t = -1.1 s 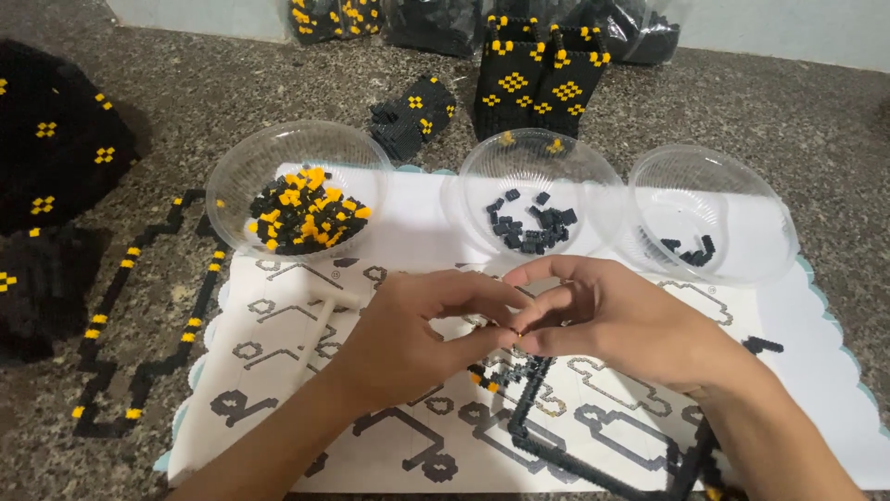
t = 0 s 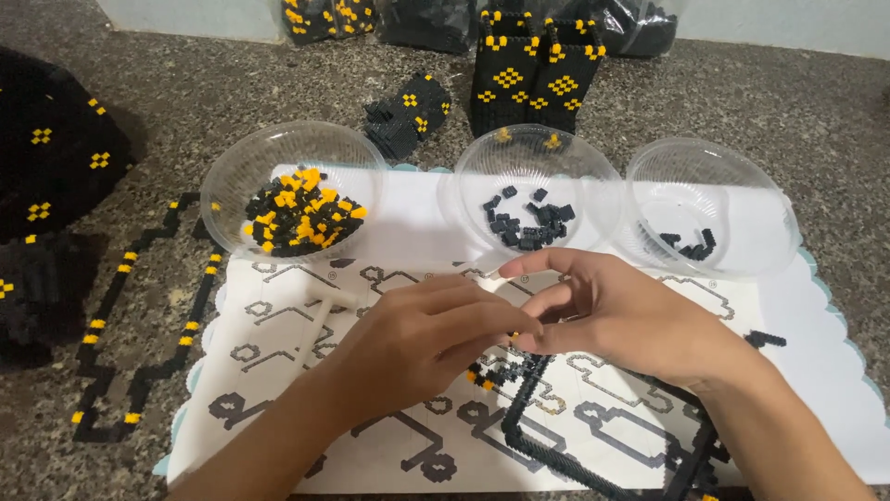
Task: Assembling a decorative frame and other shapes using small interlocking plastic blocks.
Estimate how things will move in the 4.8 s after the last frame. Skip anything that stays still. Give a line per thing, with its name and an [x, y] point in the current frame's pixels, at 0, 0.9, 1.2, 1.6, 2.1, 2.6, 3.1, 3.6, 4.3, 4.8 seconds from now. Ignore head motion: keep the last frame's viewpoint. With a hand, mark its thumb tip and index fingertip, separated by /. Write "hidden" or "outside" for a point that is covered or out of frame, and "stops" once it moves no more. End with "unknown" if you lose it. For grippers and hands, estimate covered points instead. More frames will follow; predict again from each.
left hand: [506, 331]/[523, 335] [504, 335]/[510, 324] [503, 330]/[512, 327] [505, 333]/[510, 328] [505, 335]/[516, 326] [499, 336]/[516, 327] [485, 334]/[510, 333] [486, 329]/[511, 335] [490, 334]/[515, 336] [489, 332]/[493, 331]
right hand: [524, 338]/[501, 285] [524, 341]/[506, 281] [525, 341]/[507, 282] [525, 342]/[504, 282] [522, 342]/[501, 283] [520, 342]/[497, 286] [516, 342]/[495, 288] [517, 342]/[491, 288] [514, 355]/[489, 287] [518, 345]/[494, 282]

